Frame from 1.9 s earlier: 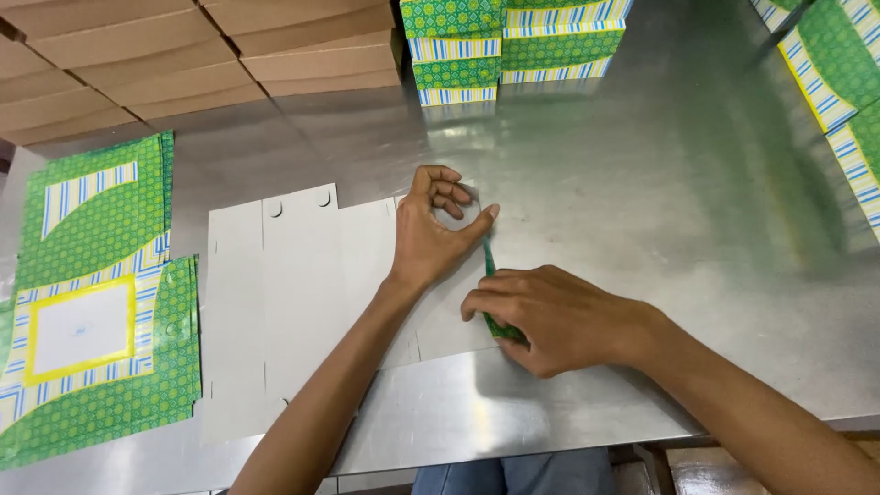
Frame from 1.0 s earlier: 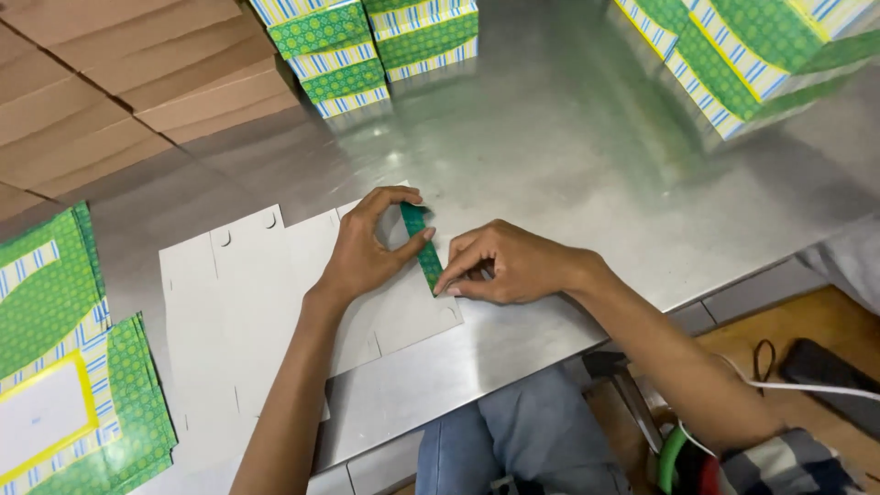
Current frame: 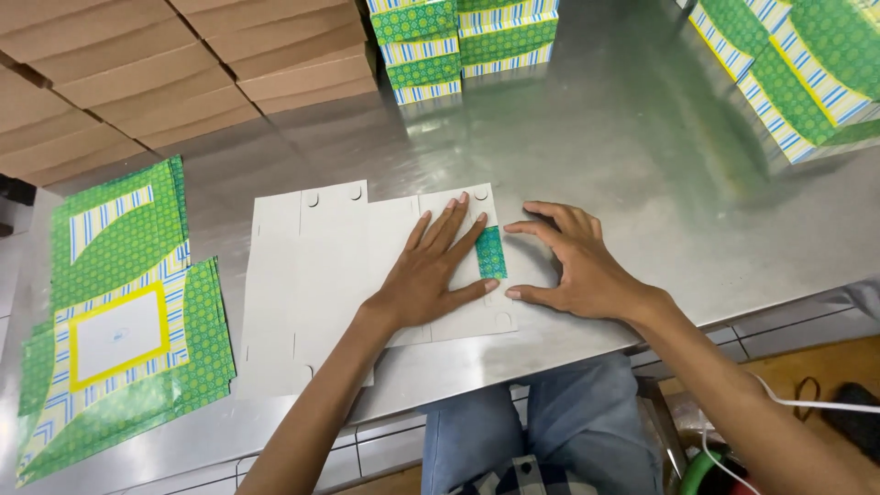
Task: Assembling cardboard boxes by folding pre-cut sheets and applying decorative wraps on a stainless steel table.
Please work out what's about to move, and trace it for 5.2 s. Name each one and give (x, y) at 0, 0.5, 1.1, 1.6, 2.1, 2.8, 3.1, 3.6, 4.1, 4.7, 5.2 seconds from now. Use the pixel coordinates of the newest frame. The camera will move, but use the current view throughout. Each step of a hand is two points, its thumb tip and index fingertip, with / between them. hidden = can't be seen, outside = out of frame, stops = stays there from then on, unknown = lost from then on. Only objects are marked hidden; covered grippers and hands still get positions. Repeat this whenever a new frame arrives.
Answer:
left hand: (498, 287)/(486, 217) (495, 285)/(480, 219) (497, 282)/(477, 223) (498, 281)/(478, 225) (497, 281)/(477, 225) (490, 276)/(477, 224) (492, 277)/(479, 222) (488, 266)/(466, 201) (472, 220)/(475, 210) (466, 192)/(464, 198) (476, 208)/(474, 205)
right hand: (509, 295)/(507, 233) (491, 300)/(496, 215) (500, 258)/(501, 192) (461, 212)/(483, 145) (482, 207)/(504, 137) (498, 280)/(502, 189) (481, 299)/(494, 211) (507, 301)/(503, 223) (495, 308)/(498, 276) (490, 332)/(491, 323) (510, 325)/(494, 331)

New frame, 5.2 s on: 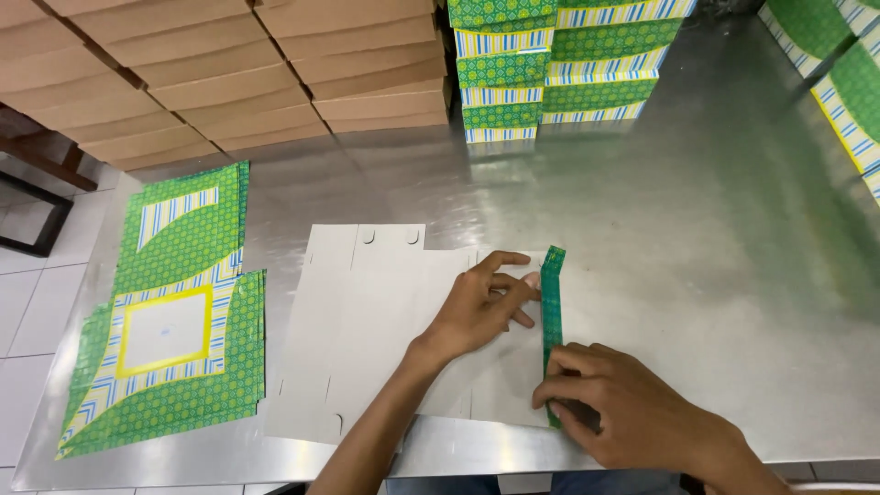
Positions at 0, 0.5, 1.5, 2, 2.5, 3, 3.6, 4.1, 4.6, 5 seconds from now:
green patterned cardboard box blank with white inside: (424, 330) (426, 334) (436, 336) (439, 338) (434, 335) (438, 340) (438, 338) (440, 335) (438, 337) (444, 314)
left hand: (537, 280)/(532, 269) (587, 422)/(556, 361) (606, 357)/(598, 358) (602, 367)/(611, 356) (610, 348)/(597, 350) (606, 395)/(599, 370) (533, 373)/(548, 346) (539, 350)/(530, 244) (530, 341)/(528, 240) (532, 339)/(539, 239)
right hand: (552, 410)/(533, 411) (548, 283)/(564, 264) (566, 242)/(559, 236) (583, 250)/(574, 245) (577, 243)/(568, 236) (579, 245)/(567, 237) (557, 252)/(550, 238) (556, 271)/(549, 240) (571, 356)/(538, 226) (521, 360)/(514, 224)

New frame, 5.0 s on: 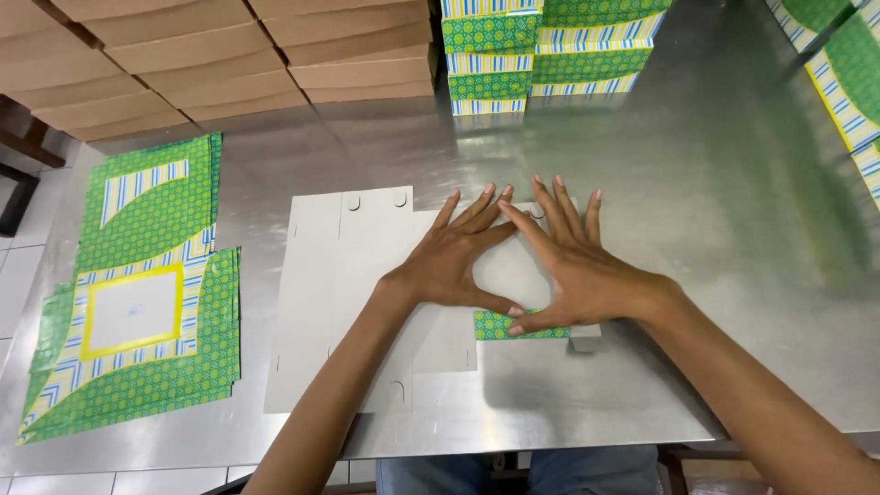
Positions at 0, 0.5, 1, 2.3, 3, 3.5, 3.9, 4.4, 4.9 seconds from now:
green patterned cardboard box blank with white inside: (429, 292) (428, 291) (429, 289) (430, 291) (439, 301) (443, 301) (442, 296) (446, 295) (422, 269)
left hand: (519, 316)/(528, 214) (517, 320)/(514, 196) (519, 320)/(516, 205) (531, 322)/(531, 253) (539, 351)/(544, 276) (539, 348)/(540, 277) (536, 341)/(542, 272) (544, 348)/(544, 274) (514, 281)/(507, 219)
right hand: (507, 338)/(503, 198) (504, 339)/(510, 196) (514, 334)/(512, 199) (562, 228)/(563, 177) (553, 250)/(559, 172) (490, 250)/(504, 173) (558, 252)/(568, 160) (506, 247)/(519, 169) (525, 287)/(512, 192)

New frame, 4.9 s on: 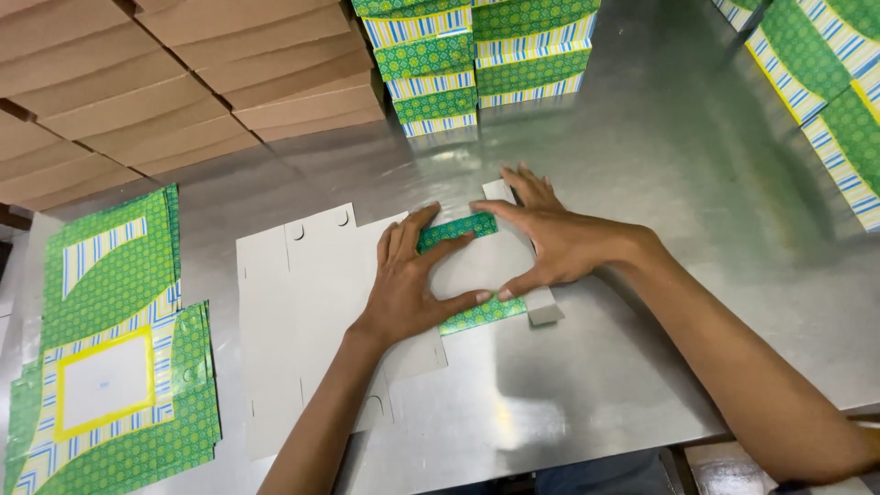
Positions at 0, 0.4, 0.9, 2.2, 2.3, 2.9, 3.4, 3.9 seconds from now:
green patterned cardboard box blank with white inside: (393, 300) (396, 301) (392, 304) (384, 280) (375, 251) (401, 316) (418, 323) (418, 324)
left hand: (487, 299)/(473, 237) (489, 298)/(474, 236) (485, 295)/(472, 237) (415, 206)/(423, 191) (407, 200)/(420, 185) (469, 373)/(491, 353) (491, 359)/(494, 310) (503, 352)/(487, 268)
right hand: (498, 305)/(475, 209) (517, 315)/(480, 212) (448, 332)/(451, 207) (504, 328)/(499, 311) (486, 306)/(481, 289) (525, 149)/(486, 197) (503, 240)/(496, 220) (507, 230)/(504, 214)

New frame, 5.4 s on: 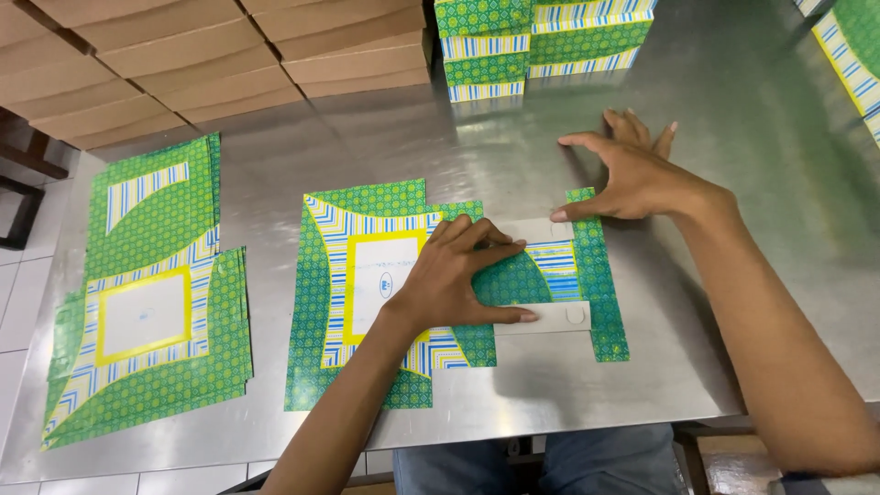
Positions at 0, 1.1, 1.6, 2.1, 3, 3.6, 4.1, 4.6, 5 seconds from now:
green patterned cardboard box blank with white inside: (451, 289) (454, 287) (445, 275) stops
left hand: (531, 322)/(522, 246) (529, 318)/(524, 247) (513, 289)/(507, 226) (513, 285)/(508, 223) (513, 283)/(507, 222) (509, 277)/(502, 225) (514, 282)/(508, 223) (516, 284)/(509, 221) (499, 236)/(502, 203)
right hand: (550, 220)/(562, 144) (528, 223)/(546, 149) (560, 313)/(521, 189) (569, 299)/(520, 200) (558, 296)/(508, 208) (480, 308)/(476, 196) (541, 304)/(521, 180) (545, 306)/(525, 172) (530, 288)/(539, 200)

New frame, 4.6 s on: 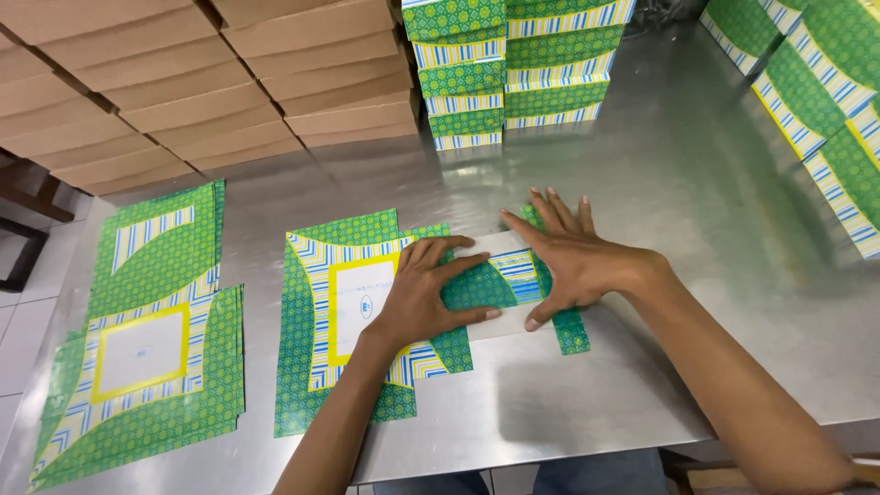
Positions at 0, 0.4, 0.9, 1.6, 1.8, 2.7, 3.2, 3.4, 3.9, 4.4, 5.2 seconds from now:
green patterned cardboard box blank with white inside: (429, 302) (432, 304) (422, 275) (440, 315) (446, 318) (475, 280) (479, 278) stops
left hand: (496, 316)/(489, 258) (481, 272)/(483, 242) (445, 198)/(446, 186) (493, 378)/(507, 378) (498, 369)/(501, 377) (485, 369)/(480, 300) (483, 352)/(480, 295) (482, 339)/(478, 298) (481, 308)/(476, 248) stops
right hand: (525, 338)/(503, 213) (509, 320)/(514, 238) (499, 321)/(509, 338) (548, 191)/(528, 222) (532, 244)/(532, 242) (529, 257)/(516, 238) (553, 335)/(511, 231) (554, 337)/(511, 229) (525, 323)/(510, 230) (471, 324)/(478, 227) (509, 324)/(506, 218)

